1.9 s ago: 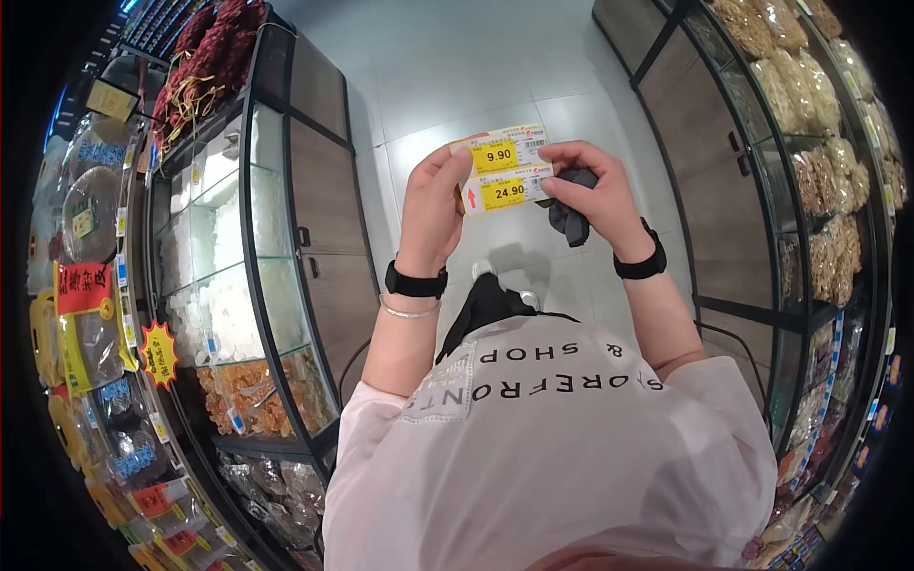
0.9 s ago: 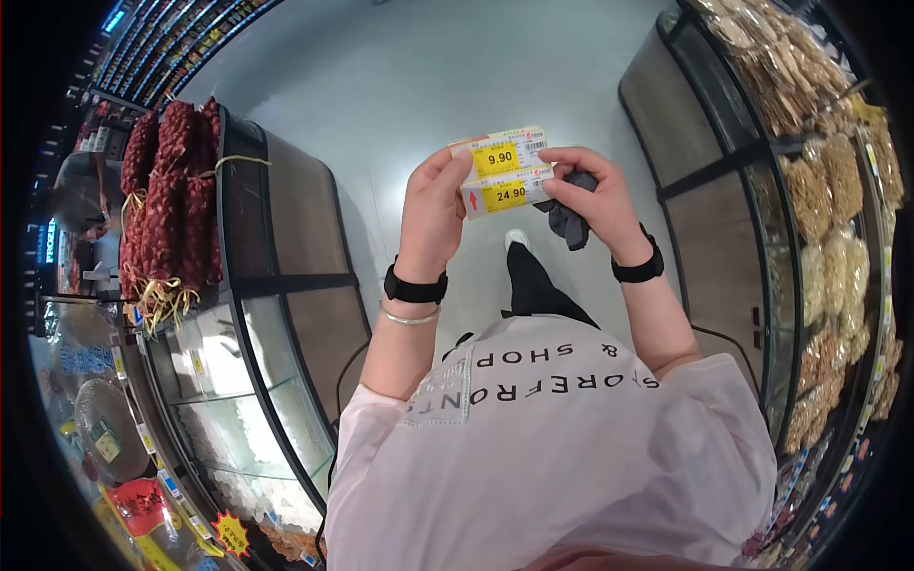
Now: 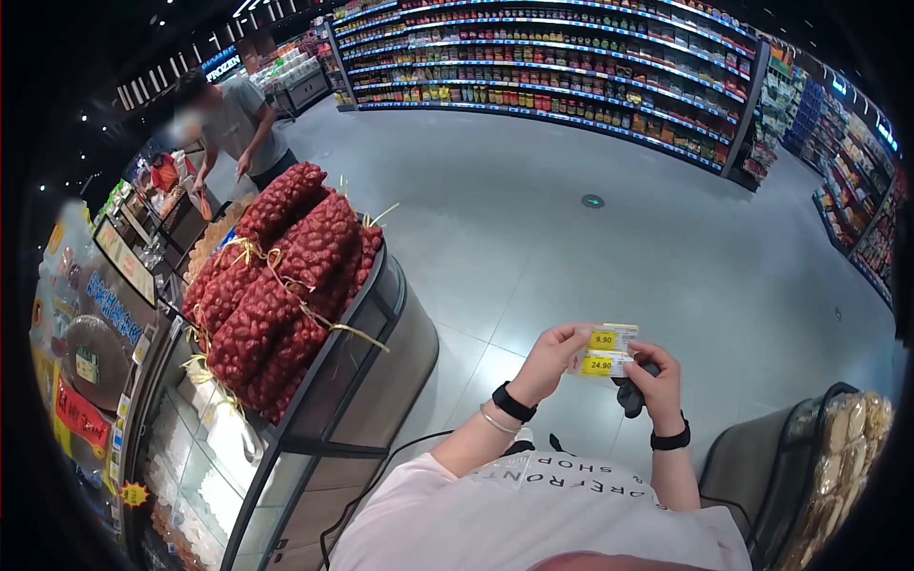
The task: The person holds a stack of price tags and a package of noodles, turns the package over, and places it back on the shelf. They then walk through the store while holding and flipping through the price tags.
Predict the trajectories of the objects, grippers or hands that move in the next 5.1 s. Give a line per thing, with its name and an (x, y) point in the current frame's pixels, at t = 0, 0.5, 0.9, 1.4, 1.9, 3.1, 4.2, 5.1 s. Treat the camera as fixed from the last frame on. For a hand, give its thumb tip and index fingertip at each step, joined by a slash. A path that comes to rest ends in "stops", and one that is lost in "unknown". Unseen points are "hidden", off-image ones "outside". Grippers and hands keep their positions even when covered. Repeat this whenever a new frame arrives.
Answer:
folded strip of yellow price tags: (604, 351) (570, 220) (555, 147) (505, 105) (473, 86) (399, 76) (349, 76) (325, 80)
dark gray cloth: (631, 393) (602, 249) (582, 165) (517, 120) (485, 96) (409, 79) (358, 76) (334, 81)
left hand: (588, 329)/(600, 328) (562, 209)/(560, 199) (550, 139)/(548, 134) (498, 100)/(497, 98) (467, 83)/(467, 83) (395, 73)/(394, 74) (346, 75)/(344, 75) (322, 79)/(321, 80)
right hand: (628, 366)/(630, 346) (591, 231)/(590, 220) (572, 155)/(571, 148) (517, 109)/(514, 113) (484, 88)/(482, 94) (405, 75)/(406, 79) (353, 74)/(353, 78) (329, 80)/(330, 82)

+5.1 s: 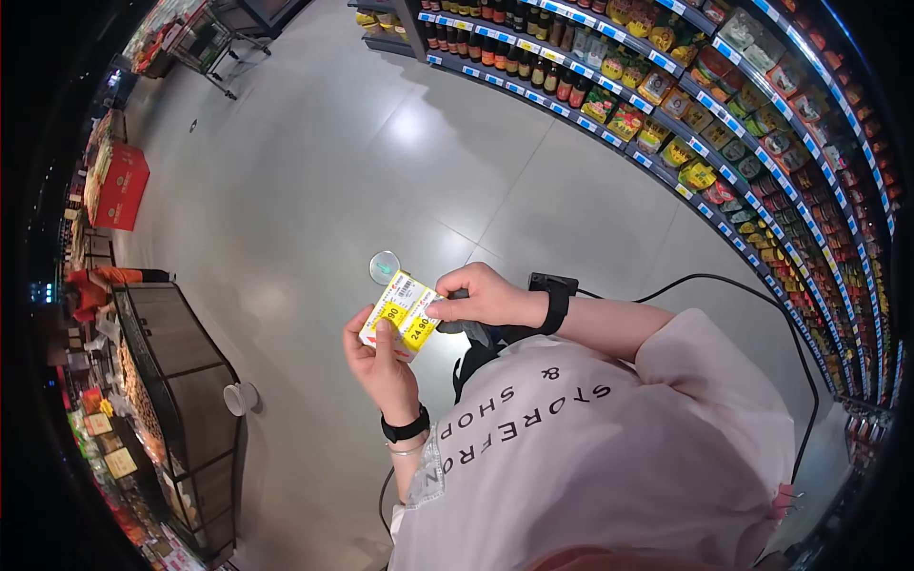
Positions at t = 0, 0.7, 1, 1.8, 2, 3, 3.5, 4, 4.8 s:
folded strip of yellow price tags: (404, 315) (356, 171) (359, 138) (480, 90) (507, 99) (515, 89) (511, 88) (500, 93) (476, 104)
dark gray cloth: (476, 331) (386, 199) (376, 171) (474, 164) (500, 174) (503, 188) (495, 186) (485, 181) (476, 189)
left hand: (380, 320)/(371, 309) (337, 164)/(342, 160) (346, 129)/(351, 127) (456, 60)/(475, 61) (488, 71)/(506, 68) (498, 36)/(516, 42) (499, 33)/(516, 38) (491, 54)/(504, 59) (463, 61)/(478, 66)
right hand: (433, 312)/(442, 313) (371, 169)/(375, 185) (373, 137)/(375, 158) (497, 131)/(488, 143) (524, 142)/(515, 152) (524, 156)/(518, 165) (518, 154)/(511, 165) (505, 148)/(500, 160) (493, 165)/(491, 173)

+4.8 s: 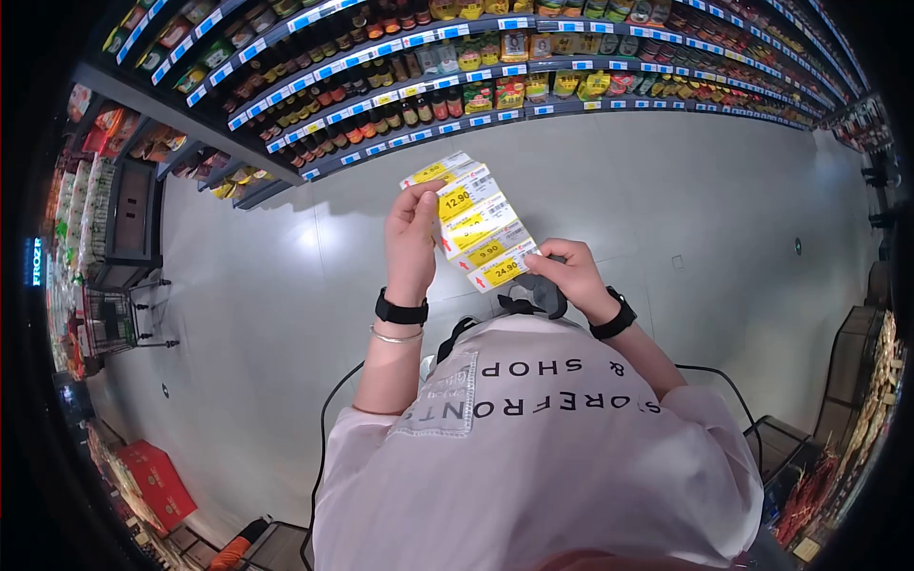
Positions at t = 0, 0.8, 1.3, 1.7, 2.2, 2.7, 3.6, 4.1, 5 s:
folded strip of yellow price tags: (474, 223) (471, 215) (483, 194) (487, 197) (521, 167) (579, 134) (653, 137) (666, 100) outside
dark gray cloth: (534, 291) (546, 282) (540, 266) (541, 260) (571, 244) (615, 218) (669, 212) (681, 167) (674, 46)
left hand: (431, 194)/(445, 186) (432, 185)/(444, 178) (455, 177)/(468, 171) (473, 183)/(478, 171) (493, 147)/(500, 128) (551, 103)/(560, 91) (637, 118)/(646, 107) (651, 76)/(657, 71) outside
right hand: (531, 261)/(530, 267) (528, 264)/(523, 249) (523, 234)/(522, 236) (525, 227)/(523, 231) (558, 205)/(555, 203) (612, 175)/(609, 171) (673, 174)/(666, 175) (685, 130)/(681, 127) (672, 25)/(668, 21)

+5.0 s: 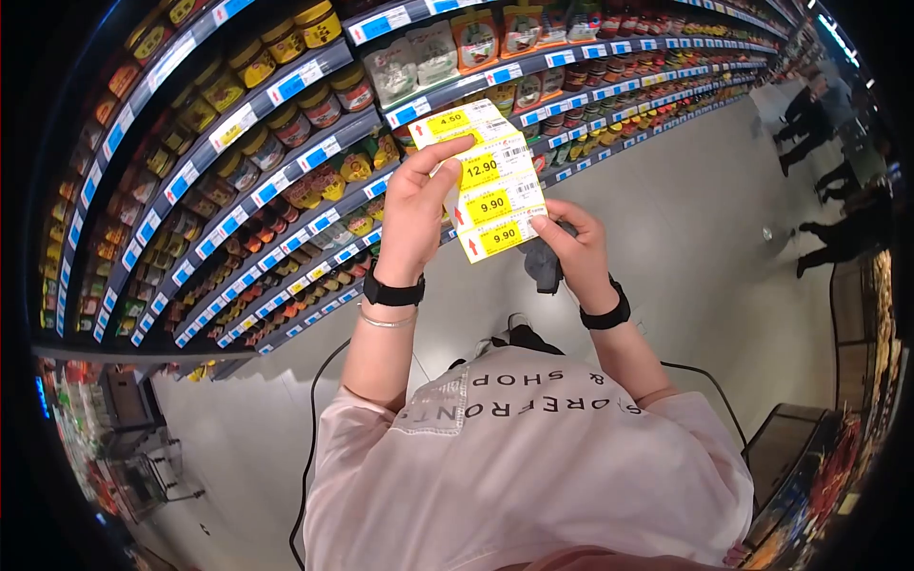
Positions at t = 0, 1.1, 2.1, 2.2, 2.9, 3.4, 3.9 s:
folded strip of yellow price tags: (487, 178) (500, 131) (541, 138) (537, 138) (495, 149) (485, 141) (469, 143)
dark gray cloth: (543, 263) (562, 202) (587, 223) (584, 223) (561, 223) (553, 211) (544, 204)
right hand: (538, 222)/(532, 208) (551, 164)/(544, 157) (580, 183)/(574, 175) (576, 183)/(569, 176) (545, 184)/(540, 181) (538, 177)/(533, 174) (526, 171)/(523, 169)

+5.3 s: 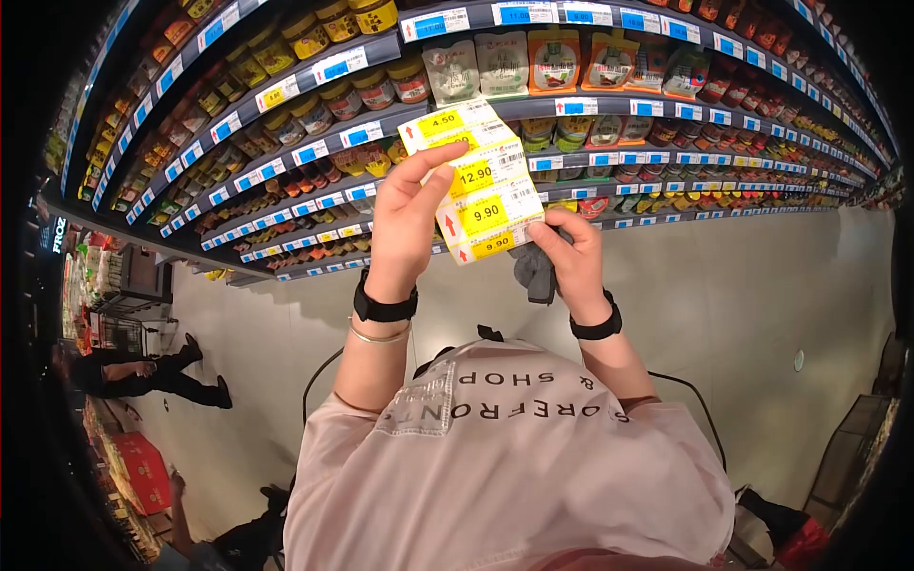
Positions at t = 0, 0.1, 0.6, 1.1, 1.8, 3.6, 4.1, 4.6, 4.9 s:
folded strip of yellow price tags: (477, 180) (480, 180) (486, 185) (487, 195) (488, 214) (479, 231) stops
dark gray cloth: (536, 271) (537, 272) (534, 280) (529, 291) (531, 311) (520, 322) (521, 325) (520, 331) (521, 333)
left hand: (448, 169)/(464, 148) (451, 169)/(466, 148) (455, 169)/(475, 148) (455, 175)/(476, 157) (458, 191)/(479, 173) (453, 203)/(471, 186) stops
right hand: (530, 229)/(527, 223) (532, 229)/(529, 224) (532, 237)/(528, 229) (530, 248)/(528, 239) (533, 267)/(531, 258) (523, 276)/(520, 264) (524, 279)/(522, 264) (513, 293)/(519, 265) (516, 292)/(522, 259)

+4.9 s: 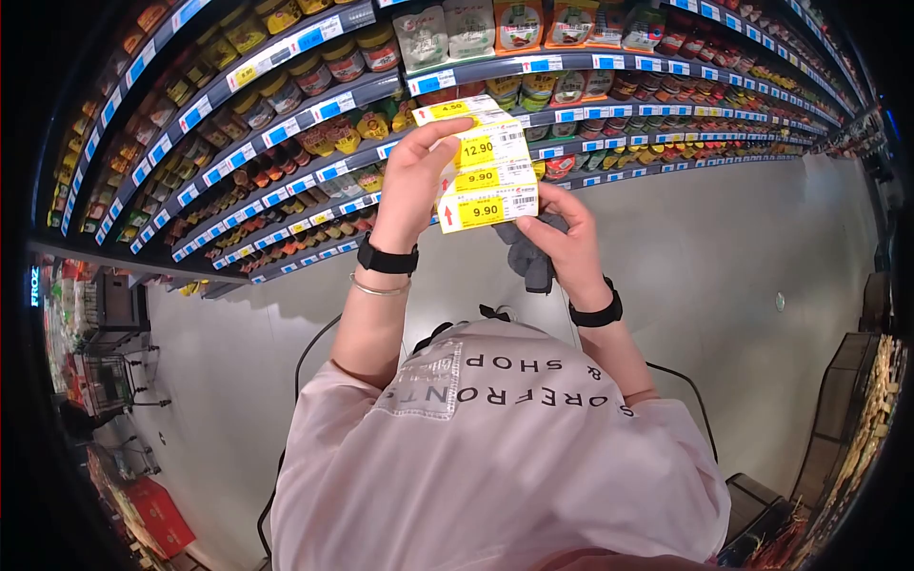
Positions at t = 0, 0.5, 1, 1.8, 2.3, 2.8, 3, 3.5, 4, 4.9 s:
folded strip of yellow price tags: (483, 161) (483, 163) (494, 181) (438, 187) (337, 231) (300, 270) (273, 309) (272, 353) (257, 296) (395, 184)
dark gray cloth: (530, 260) (532, 255) (540, 264) (497, 250) (415, 268) (374, 282) (343, 312) (321, 334) (354, 299) (474, 257)
left hand: (454, 140)/(470, 125) (460, 142)/(477, 129) (473, 166)/(489, 154) (417, 178)/(428, 165) (322, 237)/(327, 216) (285, 284)/(280, 264) (271, 331)/(259, 306) (264, 376)/(255, 357) (236, 327)/(232, 295) (351, 180)/(368, 149)
right hand: (520, 219)/(521, 187) (523, 217)/(522, 185) (533, 229)/(531, 201) (486, 216)/(477, 194) (389, 239)/(376, 222) (338, 264)/(325, 253) (302, 301)/(290, 293) (280, 331)/(274, 326) (318, 283)/(307, 273) (456, 219)/(448, 205)

